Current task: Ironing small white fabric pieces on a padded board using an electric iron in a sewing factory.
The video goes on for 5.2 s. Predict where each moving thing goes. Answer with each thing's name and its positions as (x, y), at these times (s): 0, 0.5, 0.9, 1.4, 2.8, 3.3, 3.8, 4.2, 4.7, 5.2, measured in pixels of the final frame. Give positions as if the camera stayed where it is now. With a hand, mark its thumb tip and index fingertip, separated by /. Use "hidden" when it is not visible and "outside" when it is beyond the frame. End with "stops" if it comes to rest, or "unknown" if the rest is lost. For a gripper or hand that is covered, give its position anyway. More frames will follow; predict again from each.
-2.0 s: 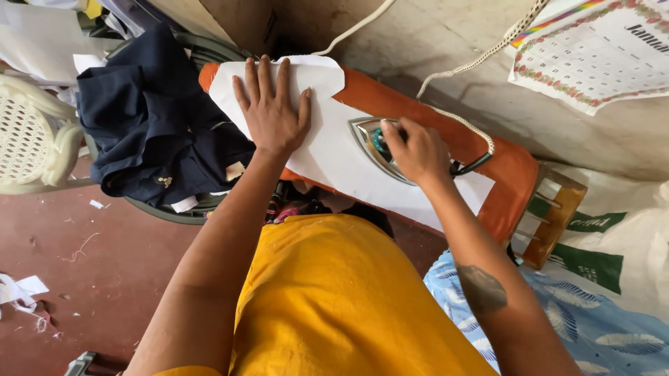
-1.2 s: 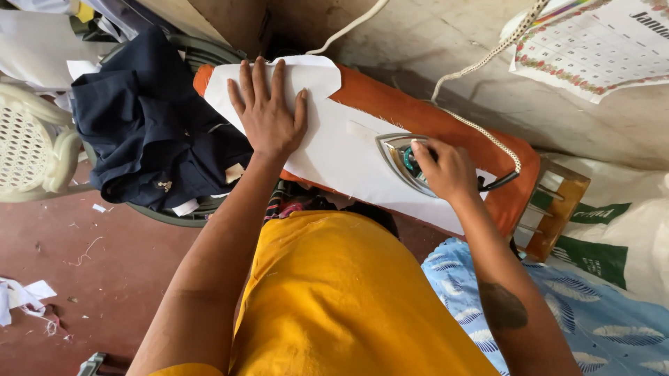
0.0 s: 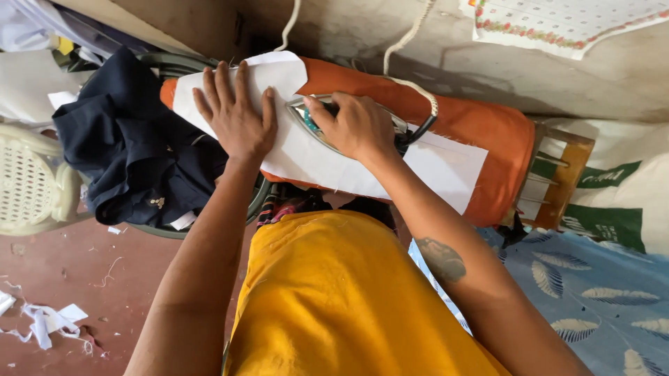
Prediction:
electric iron with teal dial: (343, 125) (341, 128) (340, 127) (342, 127) (352, 131) (392, 147) (359, 133) (338, 125) (419, 151) (467, 166)
white fabric piece: (314, 157) (308, 155) (305, 154) (307, 154) (305, 147) (312, 138) (303, 141) (315, 152) (345, 151) (356, 150)
left hand: (269, 88)/(242, 61) (270, 89)/(243, 63) (269, 89)/(243, 63) (270, 89)/(244, 64) (269, 92)/(244, 65) (269, 90)/(243, 64) (265, 87)/(240, 61) (284, 134)/(278, 116) (329, 142)/(322, 125) (331, 143)/(323, 127)
right hand: (308, 100)/(336, 119) (310, 137)/(306, 87) (315, 134)/(310, 93) (314, 133)/(325, 94) (329, 135)/(341, 106) (376, 149)/(388, 122) (336, 133)/(351, 104) (311, 129)/(318, 103) (397, 154)/(404, 127) (470, 171)/(471, 164)

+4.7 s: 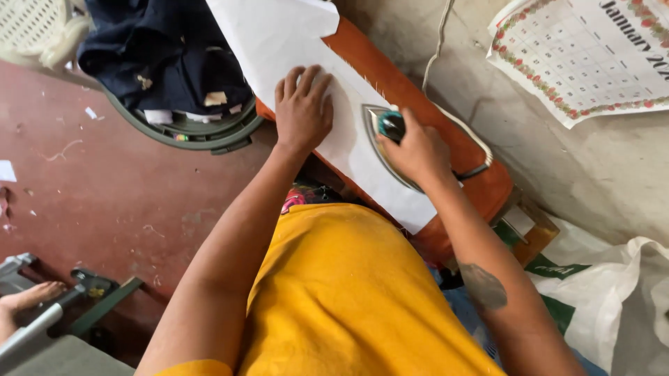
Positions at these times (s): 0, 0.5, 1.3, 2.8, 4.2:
electric iron with teal dial: (400, 146) (436, 183) (372, 115) (367, 110) (430, 177)
left hand: (327, 96)/(328, 77) (328, 99)/(328, 79) (312, 73)/(301, 37) stops
right hand: (380, 137)/(398, 120) (436, 186)/(440, 185) (368, 113)/(382, 112) (359, 97)/(378, 104) (428, 176)/(430, 168)

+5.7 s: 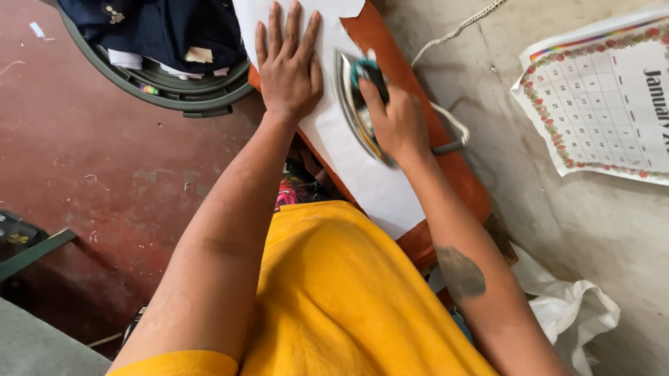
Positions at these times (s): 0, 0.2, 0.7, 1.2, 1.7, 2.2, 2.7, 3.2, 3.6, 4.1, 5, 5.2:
electric iron with teal dial: (368, 106) (403, 164) (424, 194) (379, 113) (356, 78) (427, 200) (422, 192) (394, 140) (395, 144) (432, 219) (428, 204) (422, 191)
white fabric piece: (329, 104) (341, 104) (341, 97) (334, 93) (332, 120) (341, 103) (342, 104) (335, 100) (336, 96) (338, 98) (333, 90) (330, 85)
left hand: (315, 53)/(317, 12) (313, 52)/(316, 12) (312, 51)/(316, 11) (318, 48)/(321, 7) (319, 49)/(320, 8) (336, 55)/(314, 9) (351, 59)/outside (351, 52)/outside (346, 53)/outside (345, 52)/outside (337, 40)/outside (316, 18)/outside
right hand: (364, 83)/(371, 104) (403, 155)/(399, 159) (426, 192)/(423, 193) (380, 103)/(383, 123) (355, 47)/(368, 83) (431, 200)/(429, 216) (424, 192)/(423, 197) (396, 132)/(396, 147) (391, 131)/(388, 151) (432, 213)/(430, 232) (430, 204)/(428, 214) (424, 191)/(422, 202)

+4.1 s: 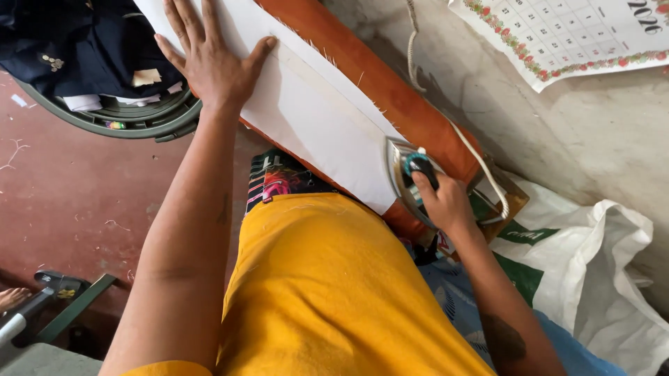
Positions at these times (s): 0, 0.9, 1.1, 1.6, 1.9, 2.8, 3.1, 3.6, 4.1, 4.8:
electric iron with teal dial: (420, 182) (410, 165) (398, 153) (360, 128) (355, 126) (422, 198) (444, 215) (373, 140) (266, 45) (260, 50)
white fabric piece: (284, 86) (277, 79) (272, 74) (294, 92) (300, 95) (302, 92) (309, 97) (273, 76) (234, 53) (226, 48)
left hand: (275, 35)/outside (264, 26)/outside (233, 10)/outside (275, 73)/(279, 53) (294, 76)/(278, 50) (336, 93)/(269, 44) (315, 76)/(270, 45) (250, 51)/(236, 23) outside (142, 7)/outside
right hand: (417, 176)/(423, 196) (412, 167)/(416, 178) (399, 156)/(406, 167) (360, 115)/(360, 118) (353, 107)/(357, 111) (425, 176)/(418, 187) (456, 195)/(453, 223) (373, 137)/(379, 145) (262, 41)/(286, 65) (268, 49)/(298, 80)

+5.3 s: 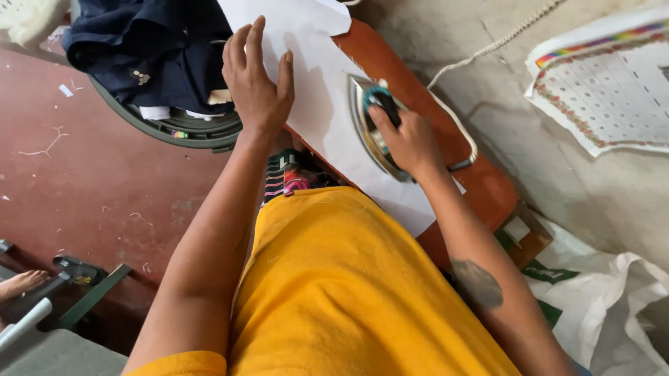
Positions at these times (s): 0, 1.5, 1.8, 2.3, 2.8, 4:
electric iron with teal dial: (380, 125) (508, 235) (508, 235) (508, 235) (488, 228) (335, 104)
white fabric piece: (324, 99) (345, 110) (368, 89) (358, 91) (363, 103) (345, 69)
left hand: (284, 53)/(260, 20) (313, 5)/(303, 16) outside (240, 33)/(238, 27) (332, 92)/(303, 54) (272, 63)/(221, 28)
right hand: (374, 110)/(388, 139) (422, 169)/(443, 151) (458, 164)/(462, 167) (410, 203)/(418, 199) (499, 225)/(486, 228) (325, 102)/(340, 104)

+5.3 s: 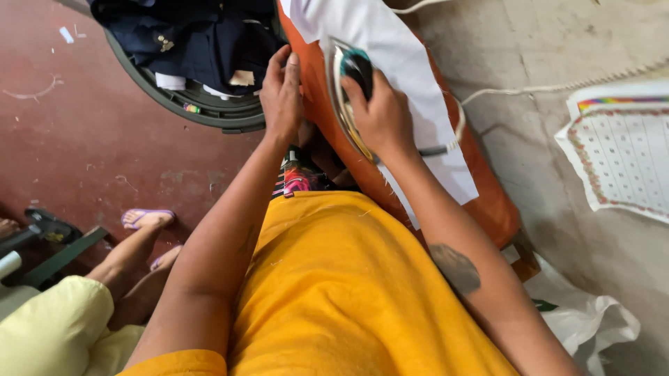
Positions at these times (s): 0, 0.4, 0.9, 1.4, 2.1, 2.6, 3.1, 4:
electric iron with teal dial: (356, 99) (393, 167) (405, 186) (405, 185) (388, 142) (345, 70) (428, 217) (399, 133)
white fabric piece: (397, 78) (397, 78) (384, 87) (391, 89) (382, 73) (396, 60) (390, 98) (398, 74)
left hand: (292, 57)/(288, 48) (294, 68)/(286, 56) (334, 64)/(330, 68) (348, 77)/(328, 62) (328, 60)/(291, 23) (274, 39)/(251, 6) (345, 72)/(269, 31) (329, 55)/(277, 24)
right hand: (347, 80)/(358, 84) (386, 165)/(390, 160) (400, 189)/(406, 184) (399, 189)/(404, 187) (384, 148)/(387, 141) (337, 46)/(341, 56) (422, 217)/(419, 224) (378, 133)/(375, 133)

